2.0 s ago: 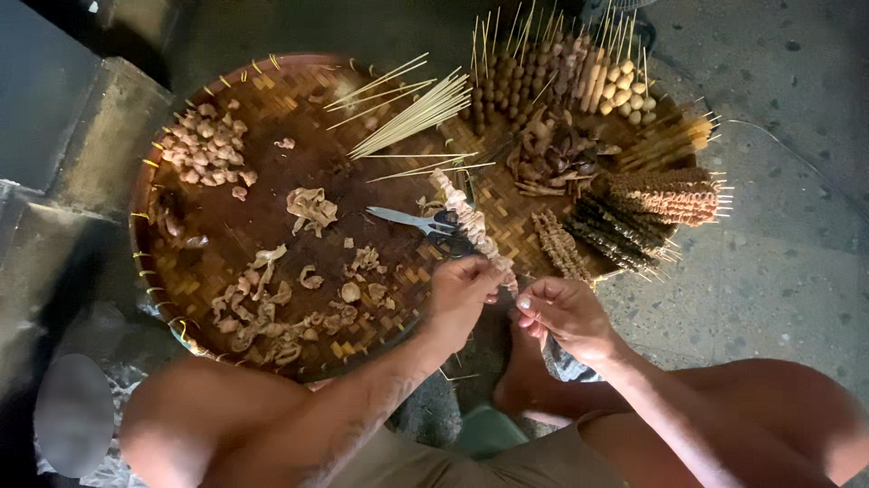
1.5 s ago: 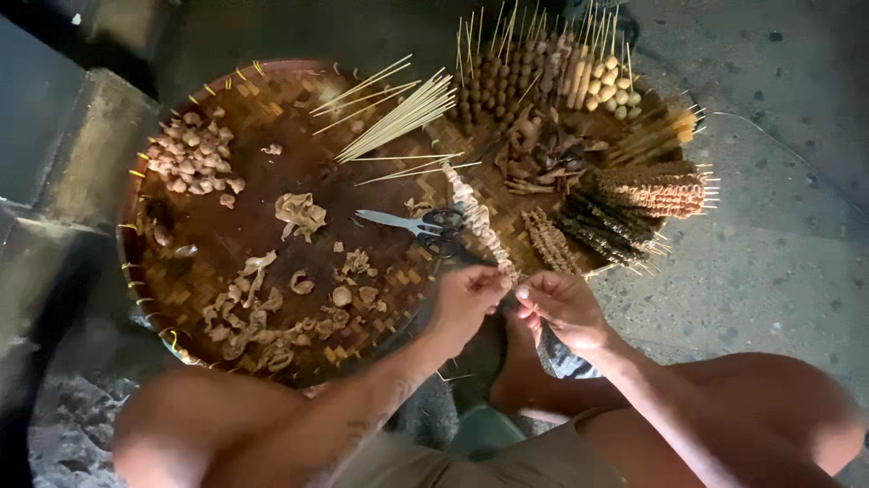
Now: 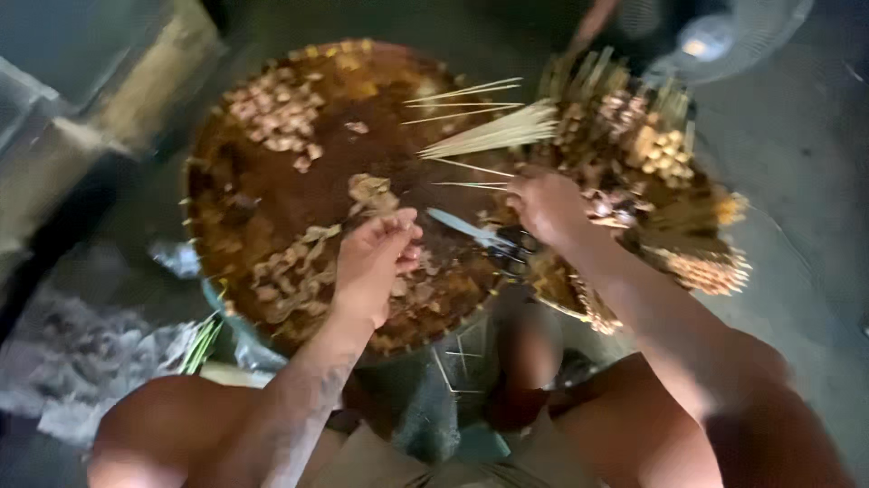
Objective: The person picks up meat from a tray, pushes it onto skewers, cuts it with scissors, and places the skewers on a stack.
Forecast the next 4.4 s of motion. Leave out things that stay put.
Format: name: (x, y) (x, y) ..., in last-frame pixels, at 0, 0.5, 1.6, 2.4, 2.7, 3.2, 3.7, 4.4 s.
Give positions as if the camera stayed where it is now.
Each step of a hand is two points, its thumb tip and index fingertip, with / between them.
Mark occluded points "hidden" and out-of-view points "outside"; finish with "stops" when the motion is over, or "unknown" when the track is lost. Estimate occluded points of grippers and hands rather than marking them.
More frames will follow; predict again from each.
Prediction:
thin bamboo skewer: (478, 186) (487, 195) (405, 193) (380, 204) (389, 189) (389, 192) (387, 196) (383, 198)
strip of pale meat: hidden hidden (418, 232) (378, 246) (385, 246) (398, 237) (392, 241) (389, 243)
left hand: (412, 227)/(413, 216) (433, 235)/(443, 226) (408, 246)/(412, 240) (357, 239)/(383, 239) (373, 265)/(381, 235) (383, 275)/(379, 238) (383, 262)/(402, 251) (390, 266)/(394, 268)
right hand: (513, 198)/(512, 197) (531, 213)/(537, 208) (436, 211)/(438, 206) (380, 218)/(374, 229) (385, 204)/(383, 211) (396, 204)/(393, 210) (403, 210)/(401, 216) (397, 212)/(396, 218)

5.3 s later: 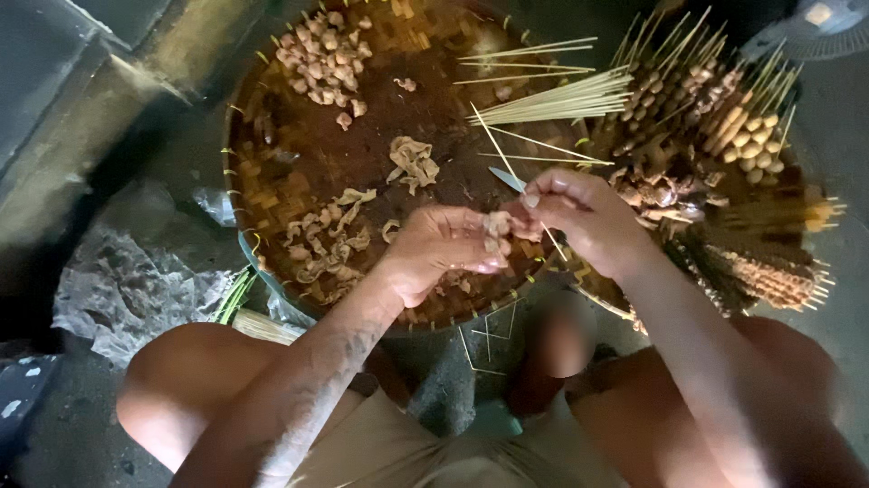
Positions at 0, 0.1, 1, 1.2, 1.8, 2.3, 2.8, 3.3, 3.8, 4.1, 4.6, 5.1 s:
thin bamboo skewer: (519, 183) (515, 183) (478, 224) (478, 223) (474, 225) (474, 218) (471, 223) stops
strip of pale meat: (498, 232) (482, 216) (414, 163) (414, 163) (424, 182) (423, 174) (431, 181) (437, 188) stops
left hand: (502, 255)/(504, 235) (485, 232)/(488, 215) (430, 181)/(418, 159) (428, 179)/(418, 155) (426, 173)/(425, 168) (421, 170)/(430, 172) (432, 178)/(443, 184) (420, 166)/(434, 170) (418, 169)/(419, 169) (418, 170)/(418, 169) (427, 175)/(432, 178) (433, 177)/(443, 190)
right hand: (533, 201)/(527, 207) (528, 213)/(528, 206) (528, 268)/(526, 274) (525, 265)/(522, 270) (517, 262)/(516, 271) (516, 254)/(511, 257) (499, 266)/(499, 264) (505, 267)/(503, 270) (507, 271)/(503, 274) (511, 269)/(506, 269) stops

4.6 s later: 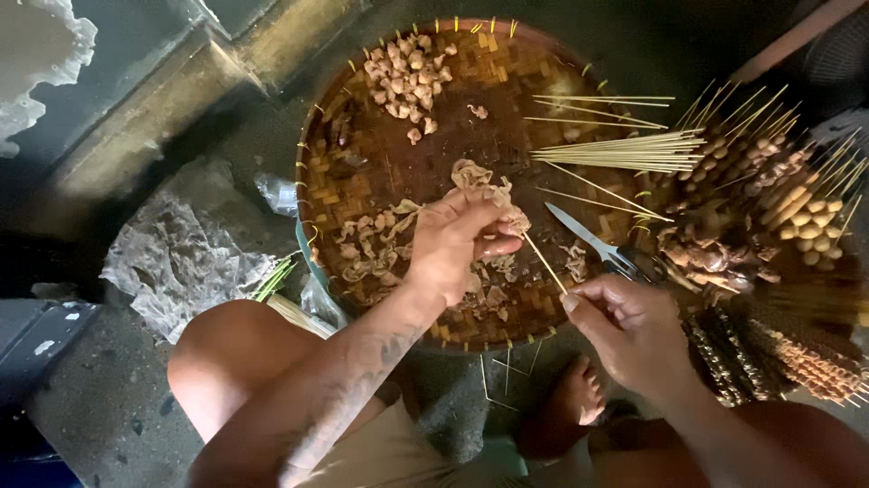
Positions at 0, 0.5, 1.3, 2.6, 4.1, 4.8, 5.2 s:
left hand: (502, 203)/(505, 206) (505, 205)/(511, 219) (501, 198)/(505, 209) (490, 198)/(492, 202) (492, 195)/(490, 191) (492, 197)/(502, 200) (502, 200)/(505, 203)

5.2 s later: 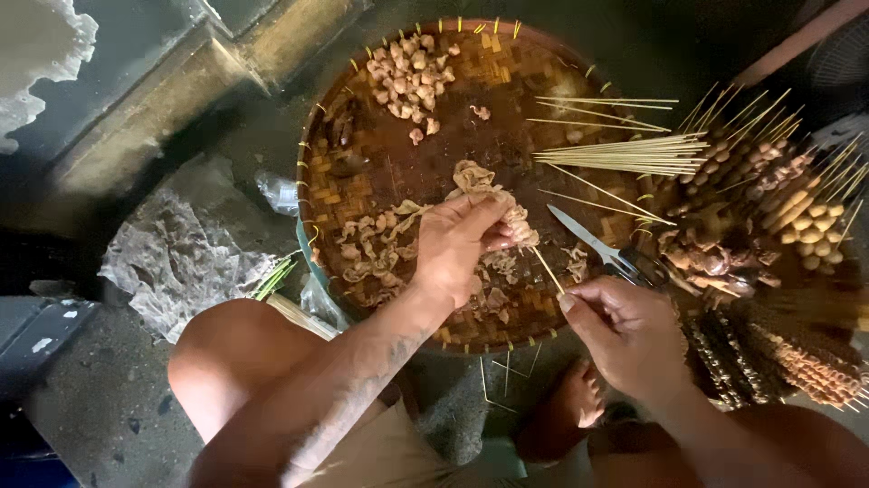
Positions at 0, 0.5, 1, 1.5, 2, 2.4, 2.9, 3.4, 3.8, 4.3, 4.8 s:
thin bamboo skewer: (538, 253) (539, 254) (536, 255) (538, 256) (540, 252) (539, 252) (539, 253) (540, 252) (539, 252) (516, 236) (515, 232)
strip of pale meat: (517, 224) (524, 227) (523, 232) (521, 228) (524, 226) (524, 226) (524, 227) (525, 228) (525, 229) (487, 188) (502, 207)
left hand: (507, 201)/(510, 205) (503, 206)/(518, 208) (495, 193)/(500, 202) (502, 201)/(501, 204) (500, 201)/(507, 208) (512, 208)/(521, 214) (500, 203)/(508, 214) (505, 208)/(515, 197) (510, 213)/(517, 205) (474, 168)/(484, 166) (492, 189)/(499, 187)

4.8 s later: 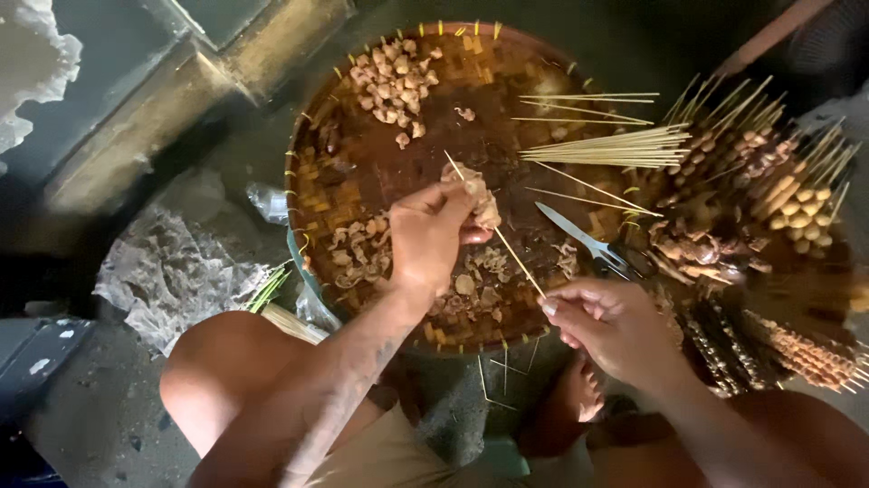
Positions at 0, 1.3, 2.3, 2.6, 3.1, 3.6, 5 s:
thin bamboo skewer: (497, 230) (417, 188) (408, 195) (416, 195) (421, 203) (420, 201) (417, 209)
strip of pale meat: (483, 206) (472, 206) (450, 183) stops
black-handled scissors: (596, 248) (588, 240) (530, 287) (530, 286) (524, 281) (522, 284) (514, 285)
left hand: (472, 189)/(479, 187) (465, 200)/(471, 208) (434, 184)/(444, 184) (438, 186)/(447, 186) (445, 192)/(451, 187) (441, 189)/(446, 183) (449, 182)/(439, 185)
right hand: (549, 310)/(544, 306) (596, 280)/(610, 259) (549, 348)/(551, 357) (546, 334)/(548, 352) (538, 318)/(528, 342) (545, 330)/(532, 350) (542, 326)/(525, 354)

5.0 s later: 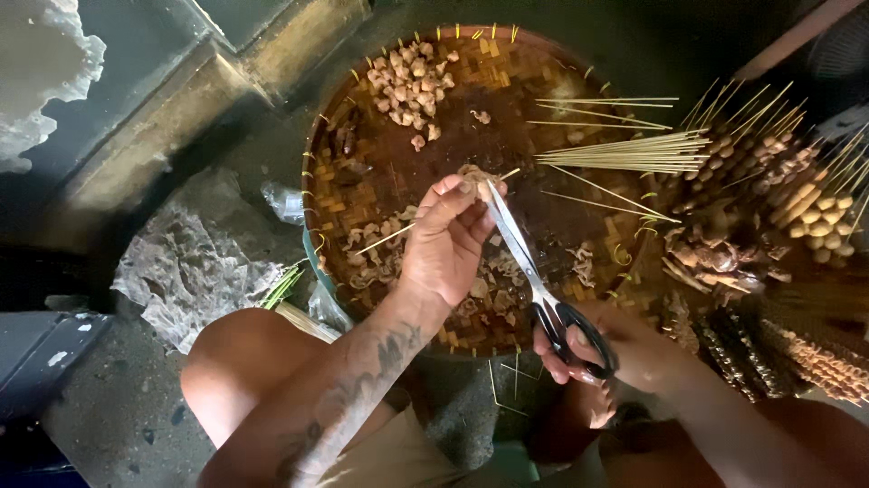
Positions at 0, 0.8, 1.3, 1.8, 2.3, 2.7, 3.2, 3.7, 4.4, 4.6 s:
thin bamboo skewer: (439, 211) (430, 220) (431, 235) (430, 239) (402, 212) (452, 212) (518, 214) stops
strip of pale meat: (477, 187) (480, 188) (479, 190) (474, 191) (465, 191) (518, 248) (548, 258) (541, 256) stops
black-handled scissors: (538, 290) (539, 279) (531, 270) (530, 275) (549, 281) (549, 301) stops
left hand: (471, 185)/(460, 188) (452, 182)/(470, 187) (459, 196)/(472, 192) (458, 200)/(468, 194) (450, 183)/(456, 176) (513, 247)/(518, 215) (567, 279)/(551, 273) (548, 242)/(542, 256) (551, 255)/(540, 271) (562, 267)/(544, 279)
right hand: (565, 332)/(546, 360) (541, 338)/(558, 324) (531, 319)/(570, 310) (531, 323)/(564, 314) (556, 318)/(578, 314) (577, 283)/(559, 280) (563, 302)/(567, 302) stops

